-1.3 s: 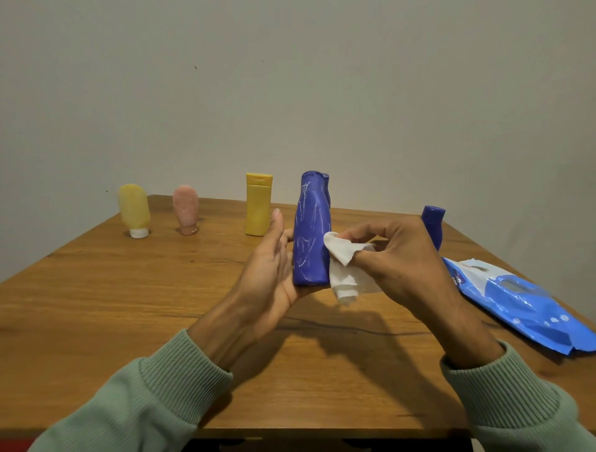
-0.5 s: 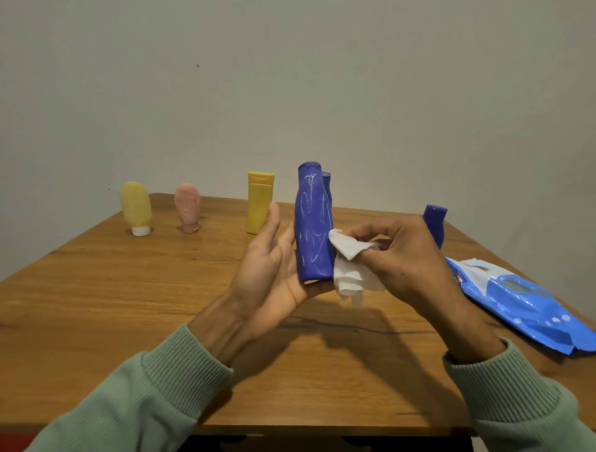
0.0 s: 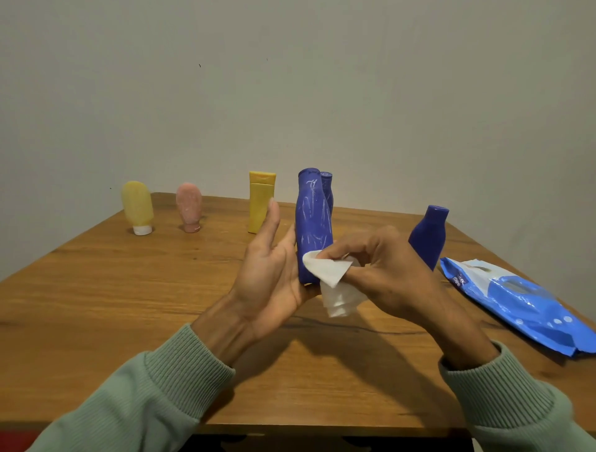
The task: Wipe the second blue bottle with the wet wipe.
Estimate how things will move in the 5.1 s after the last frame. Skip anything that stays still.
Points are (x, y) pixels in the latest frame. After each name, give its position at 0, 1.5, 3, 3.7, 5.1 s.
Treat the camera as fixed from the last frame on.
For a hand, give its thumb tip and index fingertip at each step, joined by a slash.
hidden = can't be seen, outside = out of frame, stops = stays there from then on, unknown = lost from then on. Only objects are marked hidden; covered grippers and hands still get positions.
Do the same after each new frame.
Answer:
blue plastic bottle: (313, 226) (320, 221) (308, 231) (312, 232) (331, 258)
white wet wipe: (335, 281) (321, 264) (323, 288) (339, 252) (343, 242)
left hand: (280, 202)/(332, 211) (293, 209)/(346, 231) (298, 222)/(330, 234) (304, 220)/(347, 230) (341, 251)/(352, 245)
right hand: (319, 265)/(311, 244) (307, 261)/(305, 230) (312, 281)/(302, 263) (332, 238)/(327, 222) (336, 241)/(332, 214)

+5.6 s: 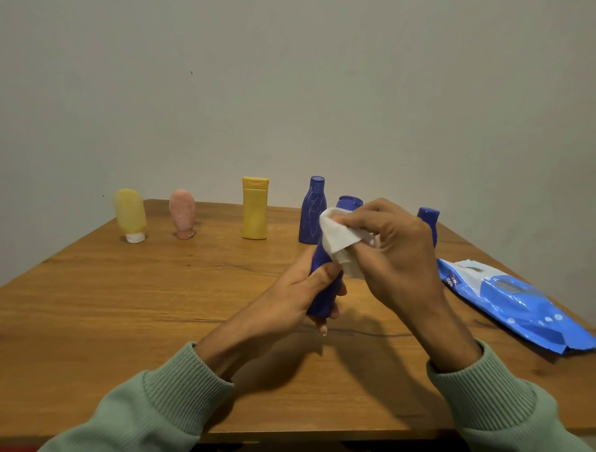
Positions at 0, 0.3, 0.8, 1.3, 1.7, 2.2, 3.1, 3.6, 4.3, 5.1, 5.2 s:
blue plastic bottle: (325, 259) (325, 249) (326, 248) (330, 250) (326, 255) (324, 245) (334, 254) (326, 253) (320, 242) (318, 243) (310, 241)
white wet wipe: (343, 239) (349, 239) (357, 236) (356, 228) (345, 227) (348, 232) (371, 215) (345, 228) (343, 231) (343, 239) (333, 250)
left hand: (342, 261)/(346, 254) (332, 251)/(348, 246) (328, 247)/(352, 254) (338, 264)/(343, 249) (338, 266)/(339, 253) (334, 249)/(345, 244) (333, 251)/(360, 262) (342, 266)/(342, 248) (330, 244)/(345, 235) (319, 240)/(344, 230) (314, 234)/(340, 231)
right hand: (337, 237)/(335, 208) (340, 227)/(338, 210) (352, 218)/(348, 206) (353, 219)/(356, 194) (346, 238)/(344, 203) (347, 222)/(341, 198) (376, 198)/(361, 186) (346, 225)/(344, 192) (342, 225)/(333, 203) (337, 223)/(335, 211) (328, 237)/(322, 222)

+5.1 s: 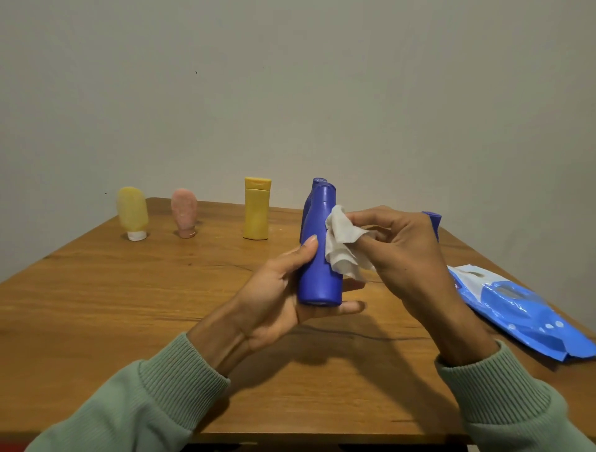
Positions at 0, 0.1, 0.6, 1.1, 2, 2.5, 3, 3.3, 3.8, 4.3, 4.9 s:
blue plastic bottle: (319, 245) (312, 243) (297, 236) (292, 243) (286, 242) (283, 244) (285, 243) (286, 243) (284, 243) (285, 241) (289, 248)
white wet wipe: (345, 241) (335, 252) (335, 284) (332, 250) (303, 267) (308, 268) (318, 264) (322, 257) (313, 260) (310, 264) (323, 258)
left hand: (321, 242)/(346, 233) (316, 236)/(342, 233) (295, 227)/(325, 235) (292, 222)/(308, 240) (294, 228)/(316, 245) (293, 231)/(315, 246) (291, 226)/(315, 241) (291, 229)/(317, 241) (292, 228)/(316, 242) (296, 227)/(322, 237) (300, 234)/(322, 247)
right hand: (340, 225)/(338, 213) (330, 240)/(324, 225) (330, 268)/(315, 258) (330, 237)/(324, 219) (300, 268)/(295, 246) (304, 263)/(297, 241) (313, 252)/(310, 232) (321, 254)/(318, 233) (313, 257)/(310, 235) (304, 264)/(300, 238) (313, 261)/(314, 234)

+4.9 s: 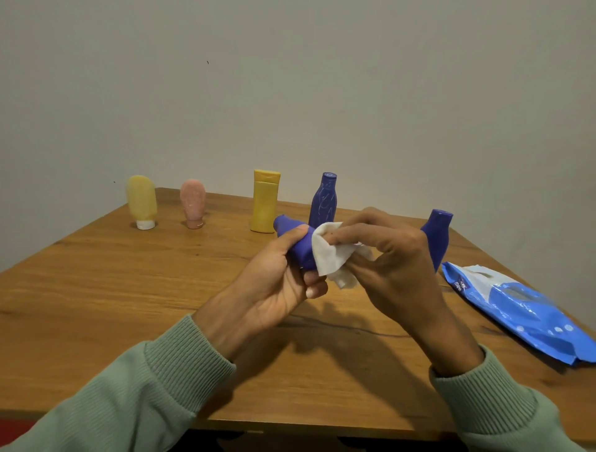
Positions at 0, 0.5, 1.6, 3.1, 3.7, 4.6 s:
blue plastic bottle: (299, 241) (303, 240) (298, 233) (319, 246) (319, 251) (322, 241)
white wet wipe: (334, 252) (343, 243) (336, 255) (360, 242) (355, 247) (392, 229)
left hand: (310, 228)/(332, 242) (310, 224)/(331, 238) (313, 222)/(327, 240) (333, 266)/(338, 232) (323, 264)/(336, 228) (332, 256)/(335, 227)
right hand: (324, 255)/(326, 228) (340, 239)/(339, 216) (338, 257)/(332, 237) (354, 236)/(346, 219) (343, 239)/(340, 221) (382, 218)/(381, 202)

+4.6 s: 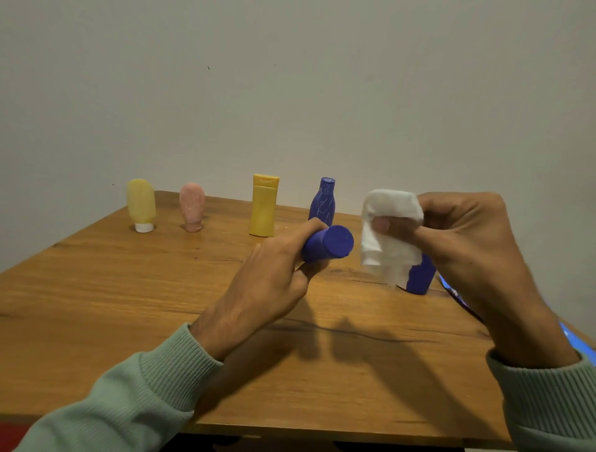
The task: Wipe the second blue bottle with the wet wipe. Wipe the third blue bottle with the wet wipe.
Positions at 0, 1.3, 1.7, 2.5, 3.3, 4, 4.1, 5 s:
blue plastic bottle: (321, 246) (328, 247) (325, 253) (331, 249) (328, 246) (381, 226) (387, 226) (389, 243)
white wet wipe: (390, 235) (384, 241) (357, 252) (395, 222) (388, 236) (401, 258) (399, 260) (394, 272)
left hand: (331, 260)/(334, 231) (331, 267)/(338, 235) (329, 270)/(337, 233) (334, 269)/(335, 238) (338, 264)/(331, 235) (376, 240)/(371, 215) (380, 236)/(375, 210) (382, 252)/(372, 229)
right hand: (380, 223)/(379, 208) (373, 236)/(366, 212) (348, 243)/(339, 221) (382, 209)/(384, 190) (375, 223)/(376, 208) (386, 246)/(395, 238) (384, 246)/(390, 240) (394, 256)/(393, 247)

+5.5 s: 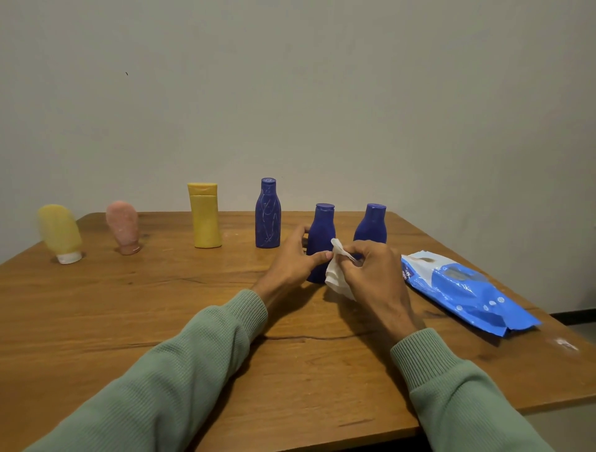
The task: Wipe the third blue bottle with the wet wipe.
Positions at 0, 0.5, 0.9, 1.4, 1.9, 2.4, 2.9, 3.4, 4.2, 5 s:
blue plastic bottle: (321, 242) (318, 242) (316, 242) (302, 220) stops
blue plastic bottle with white scribbles: (268, 214) (268, 214) (268, 214) (268, 214) (256, 209) (256, 206) (219, 199) (152, 220) (138, 240) (165, 250)
white wet wipe: (340, 269) (339, 269) (337, 268) (276, 264) (271, 261) (271, 263) (270, 239) (248, 257) (226, 277) (238, 253)
left hand: (332, 251)/(321, 227) (330, 251)/(321, 230) (321, 258)/(312, 230) (266, 238)/(251, 220) (270, 238)/(257, 215) (273, 232)/(265, 215) (259, 219)/(251, 204) (234, 241)/(240, 221) (189, 218)/(265, 238) (209, 235)/(262, 239)
right hand: (336, 255)/(337, 244) (335, 254)/(336, 244) (333, 255)/(334, 243) (273, 256)/(268, 247) (268, 253)/(264, 243) (267, 257)/(263, 245) (273, 233)/(269, 220) (242, 238)/(241, 222) (224, 275)/(215, 249) (234, 258)/(233, 230)

